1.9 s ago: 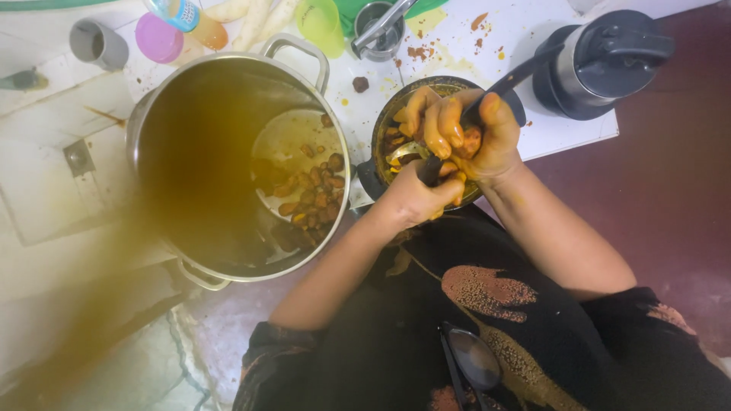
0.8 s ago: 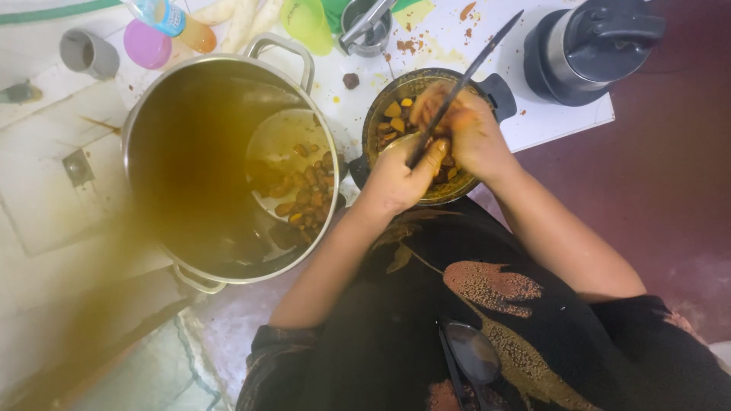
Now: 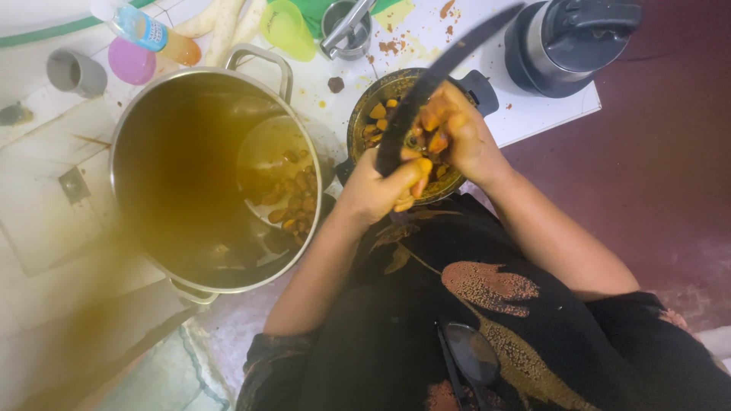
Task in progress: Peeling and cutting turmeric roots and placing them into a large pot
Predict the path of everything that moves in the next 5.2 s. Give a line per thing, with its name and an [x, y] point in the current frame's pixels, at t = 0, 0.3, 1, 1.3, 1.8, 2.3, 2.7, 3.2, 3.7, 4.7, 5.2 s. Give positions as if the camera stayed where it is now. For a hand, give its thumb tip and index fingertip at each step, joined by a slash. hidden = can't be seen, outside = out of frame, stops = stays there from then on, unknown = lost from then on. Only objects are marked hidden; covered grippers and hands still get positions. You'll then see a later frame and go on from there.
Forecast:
curved black knife: [411, 103] [382, 103] [399, 114] [408, 124] [446, 141] [448, 136] [399, 113] [424, 108] [441, 107] [422, 108] [432, 126]
handful of turmeric roots: [434, 128] [423, 125] [417, 140] [419, 139] [430, 137] [428, 142] [422, 130] [420, 130] [430, 126] [423, 118] [426, 135]
left hand: [427, 167]/[421, 192] [401, 151]/[401, 180] [395, 154]/[399, 171] [400, 154]/[403, 172] [423, 186]/[415, 169] [420, 185]/[414, 170] [397, 153]/[401, 154] [424, 165]/[420, 184] [439, 166]/[434, 164] [414, 155]/[418, 160] [429, 165]/[427, 163]
right hand: [457, 111]/[424, 114] [435, 107]/[410, 107] [428, 122]/[415, 122] [427, 127]/[420, 127] [456, 128]/[415, 132] [445, 132]/[417, 135] [448, 106]/[424, 109] [473, 75]/[413, 95] [433, 85]/[409, 61] [434, 90]/[414, 100] [432, 136]/[432, 150]

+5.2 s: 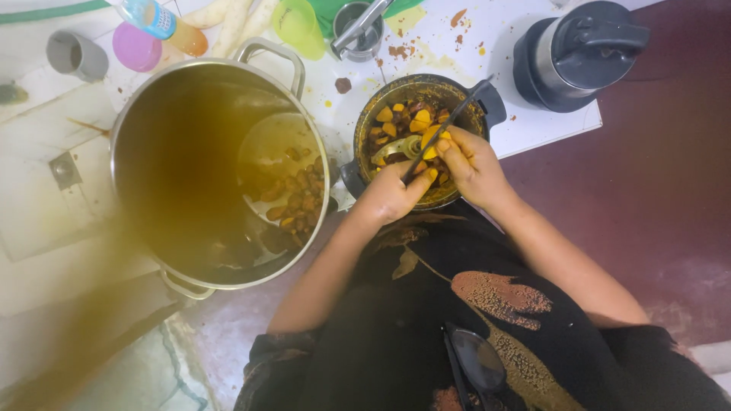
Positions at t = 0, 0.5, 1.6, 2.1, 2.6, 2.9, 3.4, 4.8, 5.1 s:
curved black knife: [440, 132] [436, 136] [405, 136] [432, 142] [451, 163] [451, 160] [440, 127] [408, 119] [454, 143]
handful of turmeric roots: [434, 140] [426, 140] [418, 168] [448, 159] [436, 159] [433, 161] [445, 143] [437, 135] [436, 134]
left hand: [435, 171]/[432, 169] [412, 175]/[404, 148] [395, 172]/[397, 141] [415, 178]/[417, 178] [437, 199]/[425, 187] [428, 202]/[419, 192] [431, 157]/[436, 179] [411, 151]/[415, 172] [432, 175]/[430, 167]
right hand: [440, 142]/[439, 156] [433, 143]/[429, 156] [417, 173]/[412, 172] [456, 136]/[444, 155] [445, 143]/[416, 147] [431, 150]/[415, 151] [498, 78]/[458, 124] [473, 104]/[422, 106] [485, 94]/[422, 110]

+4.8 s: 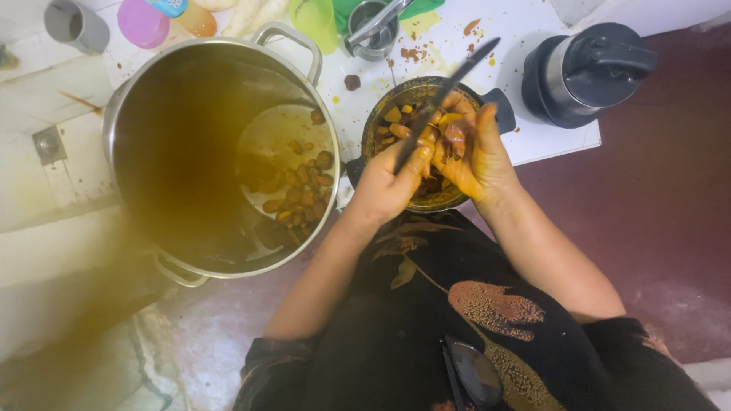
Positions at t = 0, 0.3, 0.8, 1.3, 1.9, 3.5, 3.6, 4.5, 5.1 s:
curved black knife: [426, 116] [467, 146] [472, 145] [434, 112] [465, 118] [24, 310] outside outside [118, 245]
handful of turmeric roots: [453, 135] [455, 133] [465, 133] [449, 131] [468, 129] hidden hidden hidden hidden
handful of turmeric roots: hidden hidden hidden hidden hidden hidden hidden [228, 182] [354, 202]
left hand: [426, 149]/[427, 171] [442, 176]/[440, 168] [450, 181]/[437, 167] [431, 165]/[426, 187] [450, 157]/[450, 175] [115, 338]/[135, 327] [33, 389]/[102, 375] [24, 354]/[57, 365] [139, 305]/[161, 265]
right hand: [494, 107]/[440, 105] [511, 95]/[442, 108] [473, 105]/[459, 117] [546, 92]/[448, 69] [497, 41]/[492, 97] [311, 119]/[288, 116] [258, 173]/[247, 168] [238, 191]/[240, 199] [340, 173]/[314, 156]

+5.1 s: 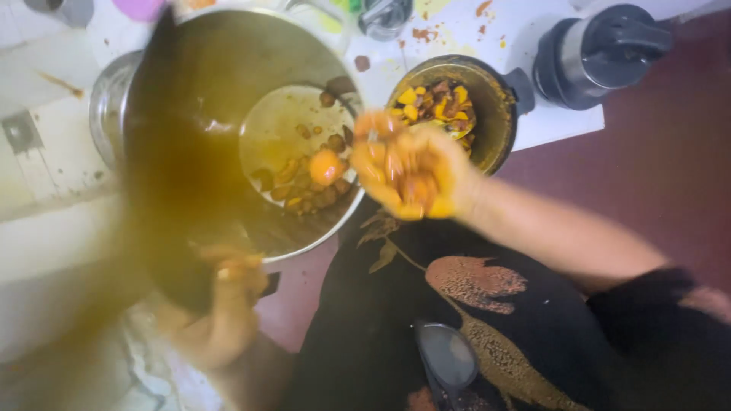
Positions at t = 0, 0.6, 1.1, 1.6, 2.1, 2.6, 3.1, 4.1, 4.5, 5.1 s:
curved black knife: [148, 228] [495, 139] [489, 141] [503, 97] [495, 102] [489, 102] [489, 98] [493, 110] [487, 119] [471, 99]
handful of turmeric roots: [405, 177] [502, 142] [496, 132] [547, 114] [528, 119] [529, 100] [517, 96] [497, 92] stops
left hand: [175, 292]/[194, 250] [471, 182]/[469, 167] [463, 179]/[455, 166] [476, 154]/[465, 180] [486, 145]/[480, 165] [486, 143]/[477, 164] [486, 134]/[459, 178] [466, 149]/[455, 147] [459, 152]/[451, 141] [478, 121]/[459, 143]
right hand: [393, 147]/[363, 129] [562, 107]/[476, 123] [514, 95]/[494, 117] [658, 84]/[537, 68] [562, 27]/[547, 91] [586, 40]/[494, 63] [487, 123]/[462, 79] [564, 53]/[491, 72] [536, 54]/[491, 76] [513, 54]/[482, 65]

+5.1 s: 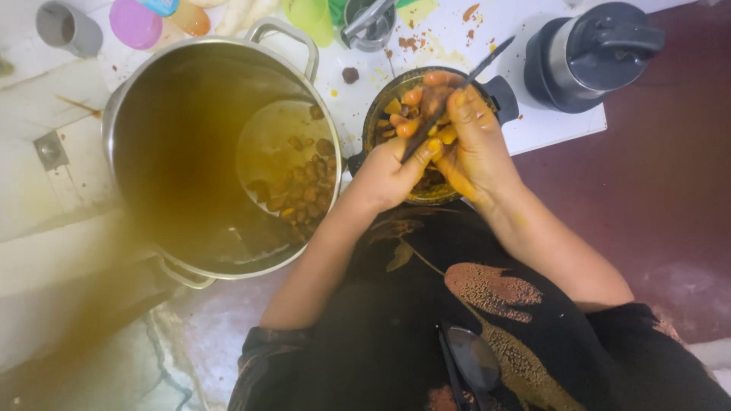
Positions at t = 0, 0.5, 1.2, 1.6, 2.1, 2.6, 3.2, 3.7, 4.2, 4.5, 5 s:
curved black knife: [436, 114] [446, 111] outside outside outside [230, 266] [470, 166] [464, 138] [463, 128] [475, 137] [467, 114]
handful of turmeric roots: [441, 114] [467, 123] hidden hidden hidden hidden hidden hidden hidden hidden hidden
handful of turmeric roots: hidden hidden hidden hidden [317, 162] [297, 184] [470, 154] [469, 131] [477, 119] [482, 131] [477, 124]
left hand: [443, 137]/[429, 157] [441, 139]/[426, 175] [143, 302]/[169, 342] unknown
right hand: [451, 79]/[431, 86] [477, 104]/[451, 78] [423, 123]/[417, 122] [259, 163]/[255, 165] [323, 168]/[318, 159] [297, 186]/[289, 170] [472, 123]/[455, 131] [490, 117]/[450, 112] [540, 83]/[475, 117] [528, 95]/[504, 129] [509, 48]/[491, 112]

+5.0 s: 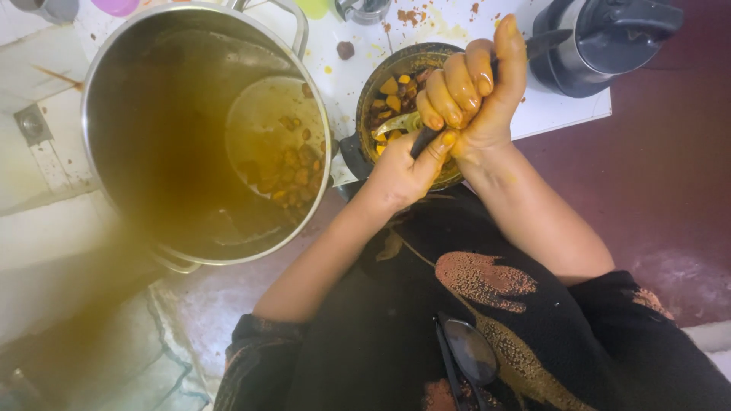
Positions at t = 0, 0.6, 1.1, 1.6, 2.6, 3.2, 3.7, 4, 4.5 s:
curved black knife: [463, 94] [437, 97] [441, 91] [395, 90] [469, 139] [465, 127] [452, 142] [465, 138] [83, 228]
handful of turmeric roots: [471, 105] [444, 108] [453, 105] [437, 120] [457, 125] [450, 123] [462, 151] hidden hidden
left hand: [447, 138]/[439, 156] [441, 138]/[420, 163] [441, 135]/[419, 162] [404, 137]/[400, 157] [438, 178]/[433, 159] [432, 169]/[424, 158] [451, 164]/[453, 164] [445, 175]/[460, 173] [151, 268]/[154, 254]
right hand: [509, 20]/[487, 92] [443, 91]/[419, 88] [450, 115]/[422, 65] [438, 116]/[427, 98] [493, 99]/[431, 128] [471, 88]/[444, 135] [471, 132]/[445, 129] [461, 141]/[454, 140] [328, 133]/[329, 120]

